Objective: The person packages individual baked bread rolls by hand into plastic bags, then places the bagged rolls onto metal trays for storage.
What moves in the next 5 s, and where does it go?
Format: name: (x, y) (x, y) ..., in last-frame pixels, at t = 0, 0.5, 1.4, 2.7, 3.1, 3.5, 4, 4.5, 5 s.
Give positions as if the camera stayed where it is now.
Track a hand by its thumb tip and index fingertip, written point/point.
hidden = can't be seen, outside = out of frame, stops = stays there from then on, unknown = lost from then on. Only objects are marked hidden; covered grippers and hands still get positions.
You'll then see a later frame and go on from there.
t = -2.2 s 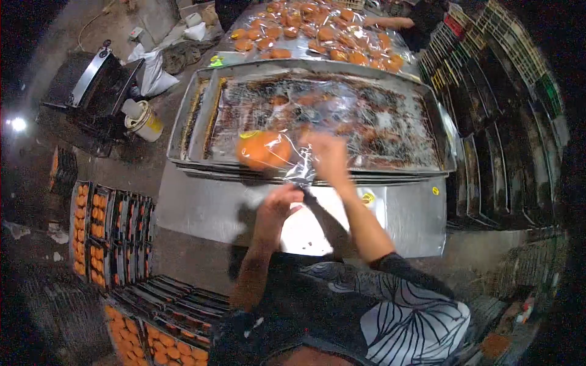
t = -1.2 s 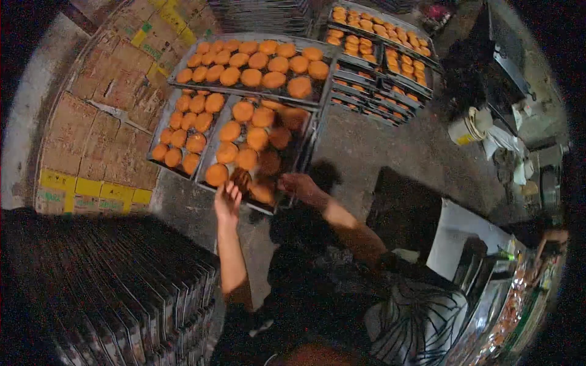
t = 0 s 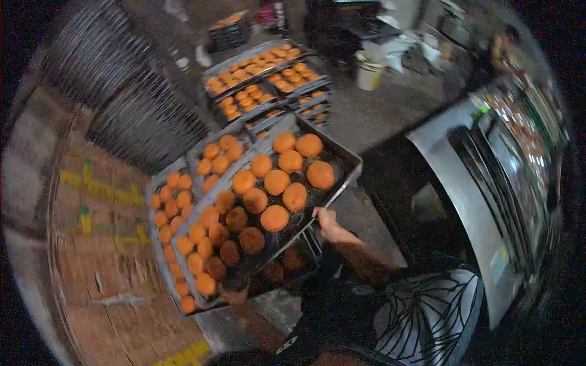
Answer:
metal baking tray of rolls: (261, 206) (326, 173) (426, 135) (414, 140) stops
round golden bread roll: hidden hidden (416, 123) (416, 123) (416, 123) (398, 100) (429, 143) hidden hidden
clear plastic bag with yellow sticker: hidden hidden hidden (400, 187) (379, 97) (381, 82) (427, 140) hidden hidden
clear plastic bag with yellow sticker: hidden hidden hidden hidden hidden hidden hidden (398, 198) (408, 181)
left hand: (222, 282)/(227, 276) (238, 247)/(240, 248) (361, 85)/(352, 90) (393, 199)/(395, 199) (380, 91)/(384, 93) (377, 78)/(383, 77) (408, 155)/(413, 158) (379, 212)/(380, 213) (397, 203)/(397, 202)
right hand: (314, 213)/(317, 215) (393, 207)/(390, 205) (424, 154)/(432, 184) (392, 205)/(391, 200) (400, 122)/(411, 115) (389, 105)/(411, 95) (426, 147)/(440, 151) (379, 215)/(380, 214) (397, 206)/(395, 206)

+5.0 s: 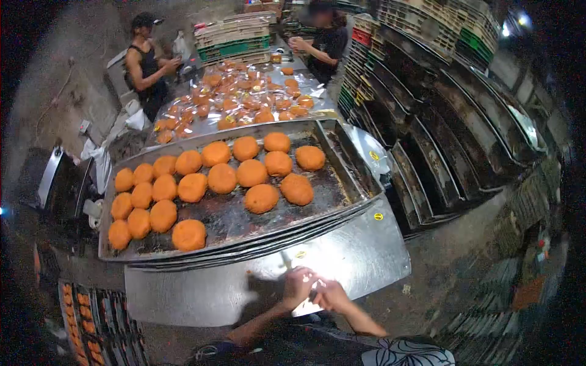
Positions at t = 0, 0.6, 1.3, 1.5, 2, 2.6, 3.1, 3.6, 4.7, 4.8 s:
round golden bread roll: (122, 206) (121, 209) (162, 252) (215, 237) (251, 258) (248, 239) (240, 83) hidden hidden hidden
round golden bread roll: (189, 235) (189, 235) (189, 235) (189, 235) (189, 235) (189, 235) (189, 235) (189, 235) (246, 252) (235, 254)
clear plastic bag with yellow sticker: (302, 269) (123, 291) (141, 246) (177, 230) (205, 208) (246, 234) (240, 83) hidden hidden hidden
clear plastic bag with yellow sticker: hidden hidden hidden hidden hidden hidden (302, 276) (303, 282) (229, 244) (227, 250)
left hand: (321, 282)/(319, 280) (113, 292)/(113, 284) (131, 265)/(129, 249) (186, 253)/(167, 237) (218, 254)/(211, 228) (245, 263)/(259, 261) (307, 285)/(306, 283) (319, 287)/(320, 285) (245, 268)/(249, 246) (266, 272)/(269, 256)
right hand: (323, 280)/(321, 281) (112, 213)/(105, 201) (170, 278)/(147, 243) (211, 270)/(221, 230) (251, 278)/(283, 237) (267, 257)/(287, 234) (300, 282)/(297, 277) (321, 288)/(317, 282) (241, 265)/(263, 231) (264, 258)/(266, 243)

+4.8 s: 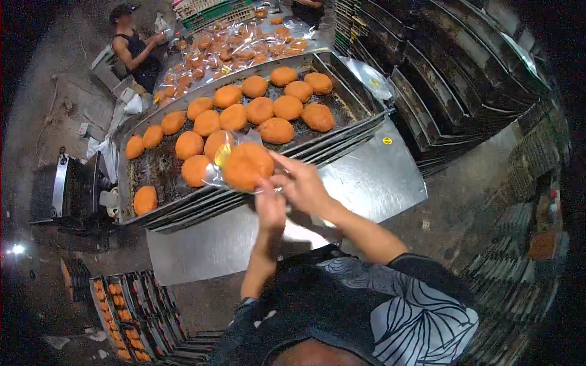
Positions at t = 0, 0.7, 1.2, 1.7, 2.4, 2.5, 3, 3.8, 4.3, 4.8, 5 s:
round golden bread roll: (277, 131) (277, 131) (277, 131) (251, 148) (288, 50) (266, 25) hidden hidden hidden hidden hidden
round golden bread roll: (135, 147) (135, 147) (135, 147) (135, 147) (135, 147) (135, 147) (135, 147) (131, 149) (144, 192) (237, 161) (277, 55)
round golden bread roll: (153, 136) (153, 136) (153, 136) (153, 136) (153, 136) (153, 136) (153, 136) (153, 136) (165, 161) (173, 186) (173, 186)
clear plastic bag with yellow sticker: hidden (342, 191) (283, 150) (173, 187) (282, 52) (262, 28) hidden hidden hidden hidden hidden
clear plastic bag with yellow sticker: hidden hidden hidden hidden hidden hidden (336, 192) (135, 245) (133, 211) (231, 156) (268, 59)
left hand: (280, 184)/(281, 169) (349, 205)/(347, 204) (289, 175)/(282, 163) (166, 191)/(169, 181) (330, 214)/(326, 200) (326, 218)/(324, 210) (340, 199)/(339, 199) (130, 252)/(130, 246) (133, 228)/(129, 215) (255, 191)/(263, 179) (331, 213)/(326, 206)
right hand: (275, 166)/(275, 152) (347, 213)/(346, 208) (305, 163)/(290, 160) (251, 155)/(258, 128) (264, 72)/(267, 53) (262, 96)/(266, 66) (344, 199)/(349, 199) (129, 160)/(124, 147) (147, 202)/(128, 175) (258, 161)/(265, 140) (258, 88)/(260, 77)

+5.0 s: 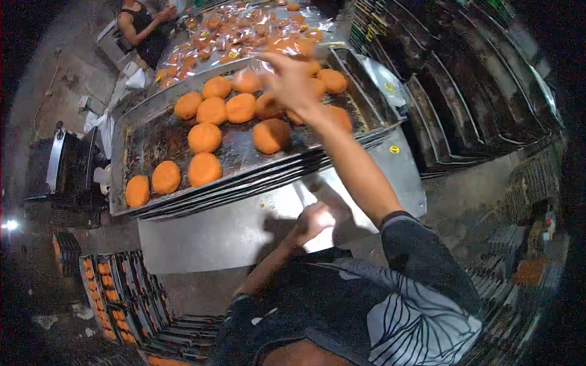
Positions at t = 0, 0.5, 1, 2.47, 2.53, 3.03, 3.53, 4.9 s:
round golden bread roll: (272, 135) (272, 135) (272, 135) (246, 10) hidden hidden hidden hidden
round golden bread roll: (269, 106) (269, 106) (269, 106) (269, 106) (269, 106) (269, 106) (269, 106) (277, 170)
clear plastic bag with yellow sticker: hidden (342, 206) (293, 150) (251, 7) hidden hidden hidden hidden
clear plastic bag with yellow sticker: hidden hidden hidden hidden (320, 204) (327, 206) (211, 173) (227, 158)
left hand: (329, 221)/(324, 212) (347, 217)/(344, 209) (282, 181)/(281, 169) (330, 219)/(328, 216) (324, 213)/(324, 214) (341, 215)/(339, 215) (208, 177)/(209, 167) (262, 191)/(262, 163)
right hand: (266, 85)/(270, 73) (343, 219)/(343, 220) (315, 166)/(294, 159) (316, 193)/(313, 181) (330, 221)/(330, 217) (344, 218)/(344, 218) (254, 162)/(250, 138) (281, 207)/(303, 167)

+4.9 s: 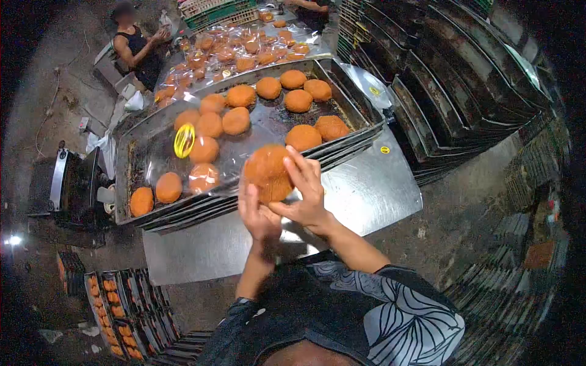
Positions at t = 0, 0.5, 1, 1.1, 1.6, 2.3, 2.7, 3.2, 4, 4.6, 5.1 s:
round golden bread roll: (269, 173) (267, 168) (285, 158) (308, 85) hidden hidden hidden hidden hidden hidden hidden
round golden bread roll: (303, 138) (303, 138) (303, 138) (303, 138) (303, 138) (303, 138) (298, 139) (249, 181) (286, 185) (252, 176) (267, 181)
clear plastic bag with yellow sticker: (220, 156) (232, 160) (295, 158) (311, 94) hidden hidden hidden hidden hidden hidden hidden
clear plastic bag with yellow sticker: hidden hidden hidden hidden (341, 211) (287, 184) (206, 189) (195, 177) (195, 165) (205, 178) (270, 174)
left hand: (251, 183)/(251, 160) (257, 177)/(257, 156) (323, 213)/(322, 205) (338, 226)/(336, 218) (343, 211)/(343, 216) (306, 206)/(309, 200) (201, 189)/(205, 179) (205, 185)/(196, 168) (195, 171)/(197, 165) (231, 189)/(240, 164) (312, 221)/(309, 211)
right hand: (270, 199)/(285, 158) (263, 196)/(308, 144) (313, 138)/(311, 134) (299, 92)/(302, 83) (345, 224)/(342, 219) (308, 172)/(293, 173) (293, 140)/(299, 121) (244, 194)/(251, 158) (275, 200)/(299, 167) (246, 182)/(275, 141) (268, 142)/(265, 132)

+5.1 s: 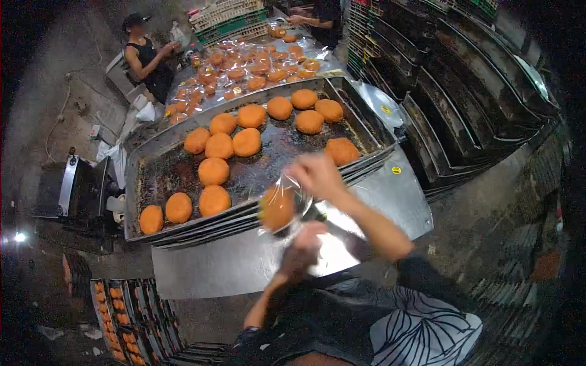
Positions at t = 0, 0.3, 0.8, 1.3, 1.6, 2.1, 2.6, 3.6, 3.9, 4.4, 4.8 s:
round golden bread roll: (277, 209) (248, 20) hidden hidden hidden hidden hidden hidden hidden hidden hidden
round golden bread roll: (304, 99) (304, 99) (304, 99) (304, 99) (304, 99) (261, 150) (256, 202) hidden hidden hidden hidden
round golden bread roll: (342, 152) (342, 152) (342, 152) (342, 152) (342, 152) (342, 152) (342, 152) (342, 152) (342, 152) (315, 139) (269, 210)
round golden bread roll: (329, 111) (329, 111) (329, 111) (329, 111) (299, 132) (310, 163) stops
clear plastic bag with yellow sticker: (281, 205) (251, 20) hidden hidden hidden hidden hidden hidden hidden hidden hidden
clear plastic bag with yellow sticker: hidden hidden (335, 225) (225, 177) (190, 193) (169, 214) (249, 196) hidden hidden hidden hidden
clear plastic bag with yellow sticker: hidden hidden hidden hidden hidden hidden hidden (333, 228) (288, 206) (188, 218) (231, 200)
left hand: (323, 249)/(320, 238) (335, 248)/(332, 246) (360, 241)/(352, 233) (224, 181)/(226, 174) (186, 199)/(187, 191) (168, 218)/(165, 206) (256, 207)/(265, 191) (348, 240)/(347, 235) (289, 210)/(289, 197) (185, 224)/(184, 208) (251, 213)/(242, 192)
right hand: (279, 172)/(276, 161) (311, 218)/(307, 206) (363, 241)/(360, 235) (295, 136)/(297, 128) (285, 119)/(293, 109) (261, 162)/(263, 131) (274, 219)/(296, 173) (346, 243)/(344, 235) (319, 205)/(303, 203) (315, 157)/(322, 133) (278, 238)/(294, 195)

